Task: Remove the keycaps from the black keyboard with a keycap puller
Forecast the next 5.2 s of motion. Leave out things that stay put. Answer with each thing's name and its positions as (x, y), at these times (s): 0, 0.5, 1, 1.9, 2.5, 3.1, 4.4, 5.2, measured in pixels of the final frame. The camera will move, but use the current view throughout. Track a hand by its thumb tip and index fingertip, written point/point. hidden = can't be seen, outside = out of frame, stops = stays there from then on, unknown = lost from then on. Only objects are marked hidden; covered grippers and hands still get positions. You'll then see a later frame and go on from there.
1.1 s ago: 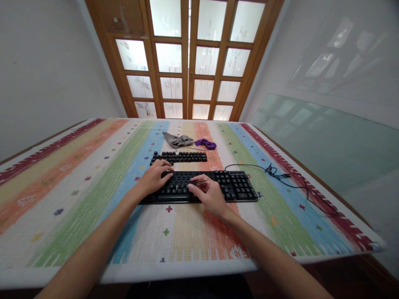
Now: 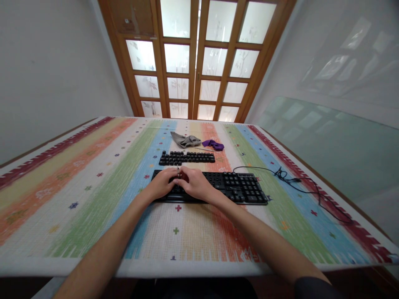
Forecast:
wire keycap puller: (180, 172) (187, 164) (200, 170) (213, 179) (214, 181) stops
black keycap: hidden hidden (192, 173) (203, 183) (208, 186) (204, 186) (185, 165) (184, 163)
left hand: (177, 180)/(182, 182) (179, 179)/(185, 179) (189, 187)/(194, 169) (203, 192)/(201, 182) (206, 196)/(205, 186) (198, 190)/(200, 186) (184, 167)/(185, 167) (184, 164)/(185, 165)
right hand: (174, 181)/(180, 181) (181, 169)/(184, 172) (198, 175)/(198, 172) (212, 184)/(210, 180) (212, 186)/(210, 182) (214, 183)/(211, 180) (208, 186)/(208, 184) (207, 187)/(207, 185)

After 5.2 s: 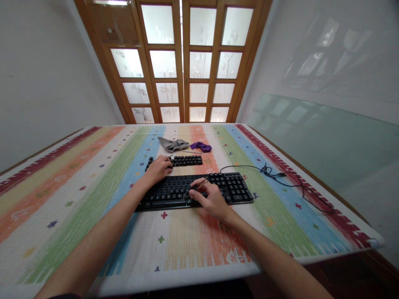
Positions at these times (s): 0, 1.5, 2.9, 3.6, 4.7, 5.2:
wire keycap puller: (197, 186) (166, 178) (183, 178) (199, 177) (197, 183) (196, 183)
black keycap: hidden hidden (176, 187) (175, 175) (175, 169) (175, 170)
left hand: (171, 170)/(172, 170) (165, 187)/(168, 189) (179, 195)/(180, 179) (176, 180)/(175, 174) (175, 170)/(175, 171) (175, 170)/(175, 171)
right hand: (190, 192)/(191, 190) (162, 189)/(167, 187) (181, 181)/(182, 177) (191, 183)/(193, 181) (189, 188)/(191, 186) (188, 189)/(190, 188)

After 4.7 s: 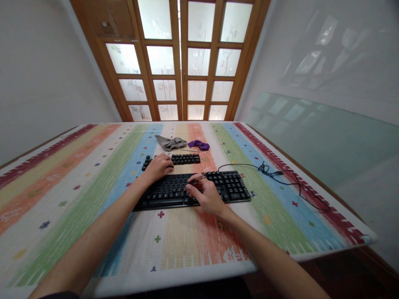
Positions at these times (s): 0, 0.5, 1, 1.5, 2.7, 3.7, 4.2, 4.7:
wire keycap puller: (195, 182) (194, 182) (193, 183) (188, 179) (181, 170) (195, 180) (201, 175) (202, 176)
black keycap: hidden hidden hidden hidden (179, 183) (181, 188) (179, 169) (177, 168)
left hand: (173, 169)/(173, 170) (172, 169)/(172, 169) (166, 179)/(167, 180) (163, 189)/(167, 187) (162, 189)/(167, 185) (179, 192)/(181, 187) (180, 171)/(181, 170) (177, 170)/(179, 171)
right hand: (186, 187)/(188, 185) (185, 188)/(188, 187) (185, 188)/(185, 186) (181, 184)/(183, 183) (174, 173)/(178, 176) (188, 185)/(189, 181) (193, 178)/(194, 177) (192, 180)/(193, 178)

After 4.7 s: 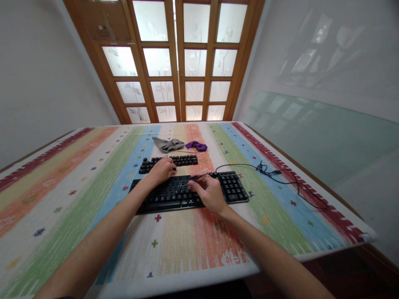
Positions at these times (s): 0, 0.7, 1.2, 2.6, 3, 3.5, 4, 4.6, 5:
wire keycap puller: (198, 178) (197, 180) (196, 182) (196, 181) (195, 181) (189, 180) (171, 179) (177, 173) (178, 170)
left hand: (175, 172)/(176, 173) (174, 170)/(175, 170) (174, 170)/(175, 170) (166, 171)/(169, 170) (167, 192)/(169, 191) (169, 199)/(172, 195) stops
right hand: (189, 182)/(190, 180) (187, 185)/(188, 182) (186, 187)/(187, 183) (187, 186)/(188, 183) (187, 187)/(188, 185) (181, 186)/(184, 186) (168, 188)/(173, 189) (172, 179)/(175, 182) (172, 177)/(176, 181)

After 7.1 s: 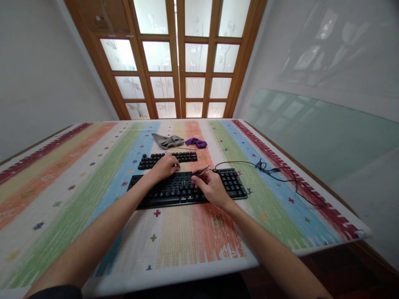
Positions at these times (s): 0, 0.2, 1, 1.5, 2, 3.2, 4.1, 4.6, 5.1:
wire keycap puller: (199, 172) (199, 172) (197, 174) (190, 175) (177, 172) (195, 171) (201, 170) stops
left hand: (178, 169)/(179, 171) (178, 167)/(179, 170) (173, 170)/(174, 172) (173, 185)/(177, 185) (172, 186)/(177, 185) (183, 190)/(184, 175) (189, 185)/(190, 175) (191, 183)/(188, 179) (185, 181)/(184, 178)
right hand: (191, 177)/(192, 176) (191, 177)/(191, 178) (190, 180)/(190, 180) (183, 182)/(184, 180) (174, 181)/(176, 181) (192, 175)/(192, 173) (200, 171)/(199, 172) stops

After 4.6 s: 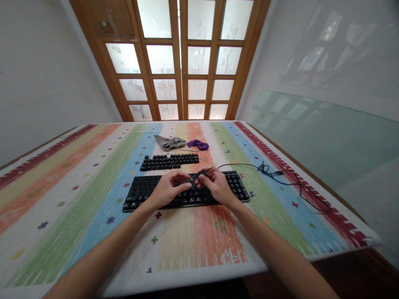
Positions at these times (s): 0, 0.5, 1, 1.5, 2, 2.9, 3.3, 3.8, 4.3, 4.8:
wire keycap puller: (203, 173) (205, 172) (205, 172) (205, 172) (204, 174) (203, 174) (203, 174) (201, 176) (200, 177) (188, 176)
black keycap: (190, 181) (187, 180) (185, 169) (183, 167) stops
left hand: (192, 186)/(190, 181) (187, 183)/(185, 181) (184, 171)/(185, 171) (183, 169)/(182, 170) (183, 168)/(182, 169) (179, 168)/(180, 166) (180, 168)/(179, 166) (178, 168)/(179, 167) (179, 175)/(181, 176) (179, 188)/(187, 188)
right hand: (199, 176)/(199, 174) (199, 174)/(200, 174) (199, 175)/(199, 174) (197, 177)/(198, 174) (196, 178)/(196, 176) (195, 179)/(196, 177) (195, 179)/(196, 177) (193, 183)/(195, 182) (191, 184)/(193, 183) (182, 185)/(187, 185)

